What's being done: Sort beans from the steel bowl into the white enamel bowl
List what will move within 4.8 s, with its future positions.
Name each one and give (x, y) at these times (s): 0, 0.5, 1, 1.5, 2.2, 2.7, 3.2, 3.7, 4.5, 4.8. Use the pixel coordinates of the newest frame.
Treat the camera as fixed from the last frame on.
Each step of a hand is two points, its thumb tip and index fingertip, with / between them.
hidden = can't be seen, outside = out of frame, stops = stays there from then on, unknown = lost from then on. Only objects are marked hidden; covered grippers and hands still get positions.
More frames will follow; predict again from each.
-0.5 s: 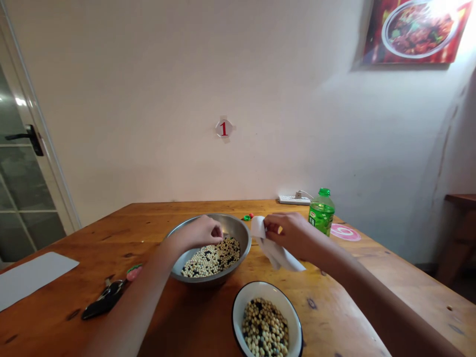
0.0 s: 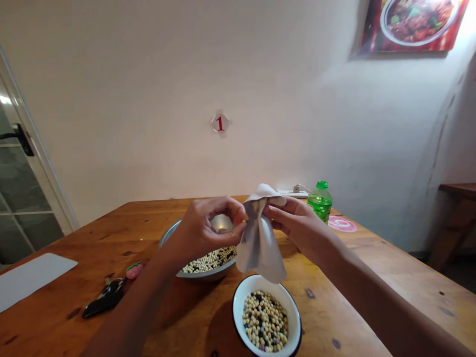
white cloth: (261, 235) (258, 240) (260, 239) (268, 250) (265, 263) (269, 248) (263, 258) (267, 254) (265, 242) (259, 245)
left hand: (241, 227)/(241, 224) (249, 221)/(252, 221) (253, 223)/(254, 222) (257, 248)/(260, 246) (260, 251)/(256, 250) (247, 239)/(240, 236) (211, 265)/(215, 263) (209, 266)/(212, 272) (235, 257)/(237, 256) (252, 241)/(252, 239)
right hand: (261, 205)/(256, 209) (256, 214)/(247, 214) (255, 225)/(250, 220) (271, 242)/(273, 252) (266, 247)/(274, 255) (276, 248)/(280, 254) (273, 244)/(286, 256) (268, 234)/(271, 242) (268, 225)/(266, 230) (259, 229)/(252, 231)

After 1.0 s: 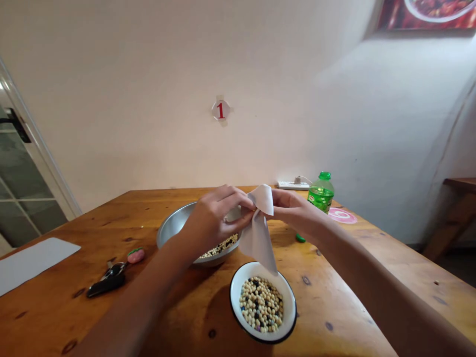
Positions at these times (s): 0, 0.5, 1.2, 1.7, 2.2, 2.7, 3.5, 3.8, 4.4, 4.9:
white cloth: (260, 228) (267, 239) (263, 252) (268, 237) (261, 247) (265, 243) (264, 232) (258, 234) (257, 229) (262, 234)
left hand: (252, 212)/(254, 211) (256, 237)/(259, 235) (259, 240)/(254, 239) (246, 228)/(239, 225) (210, 252)/(214, 250) (208, 254)/(211, 259) (234, 245)/(235, 245) (250, 230)/(250, 228) (253, 218)/(251, 214) (256, 226)/(255, 221)
right hand: (255, 214)/(249, 209) (270, 231)/(272, 242) (265, 236)/(272, 245) (276, 237)/(279, 243) (272, 234)/(285, 245) (267, 224)/(270, 231) (268, 215)/(266, 220) (259, 219)/(252, 220) (257, 217)/(255, 217) (266, 225)/(257, 221)

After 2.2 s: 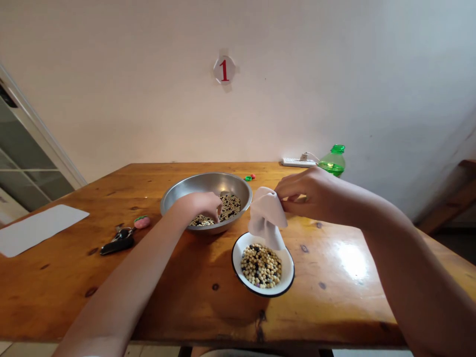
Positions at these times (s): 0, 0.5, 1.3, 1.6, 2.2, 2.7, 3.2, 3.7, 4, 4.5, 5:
white cloth: (267, 216) (272, 213) (270, 202) (265, 203) (264, 198) (269, 203) (259, 218) (261, 209) (258, 212) (261, 214) (268, 217)
left hand: (214, 222)/(217, 220) (212, 223)/(214, 228) (238, 214)/(240, 214) (257, 199)/(257, 197) (260, 187)/(259, 183) (264, 194)/(263, 189) (265, 192)/(259, 186) (265, 193)/(256, 189) (264, 192)/(255, 187) (252, 186)/(244, 185) (221, 221)/(227, 225)
right hand: (279, 204)/(292, 215) (275, 194)/(277, 202) (276, 185)/(273, 190) (266, 188)/(258, 190) (265, 185)/(262, 187) (274, 194)/(264, 190) (264, 192)/(267, 201) (273, 196)/(264, 200) (271, 200)/(266, 201) (266, 199)/(267, 206) (276, 197)/(284, 210)

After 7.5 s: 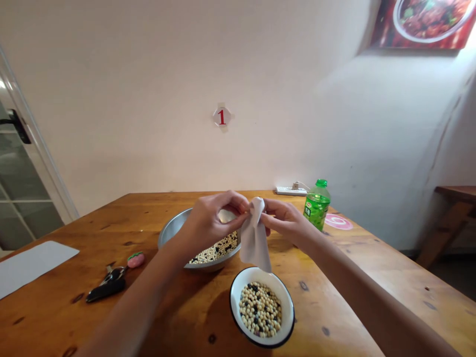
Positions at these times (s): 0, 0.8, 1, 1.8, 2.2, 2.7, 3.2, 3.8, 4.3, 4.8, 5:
white cloth: (254, 235) (253, 256) (254, 250) (260, 246) (262, 245) (259, 246) (267, 250) (264, 246) (261, 230) (258, 242) (260, 232)
left hand: (248, 216)/(247, 210) (246, 215)/(244, 202) (253, 222)/(250, 207) (258, 224)/(255, 218) (261, 224)/(255, 219) (248, 225)/(246, 220) (212, 257)/(211, 259) (211, 258)/(216, 261) (234, 210)/(230, 212) (254, 227)/(261, 230) (252, 225)/(259, 230)
right hand: (254, 217)/(256, 222) (261, 233)/(267, 245) (264, 225)/(269, 238) (263, 220)/(264, 227) (260, 229)/(263, 232) (265, 231)/(264, 237) (267, 228)/(267, 233) (266, 228)/(266, 236) (267, 210)/(268, 221) (260, 221)/(261, 226) (261, 221)/(260, 222)

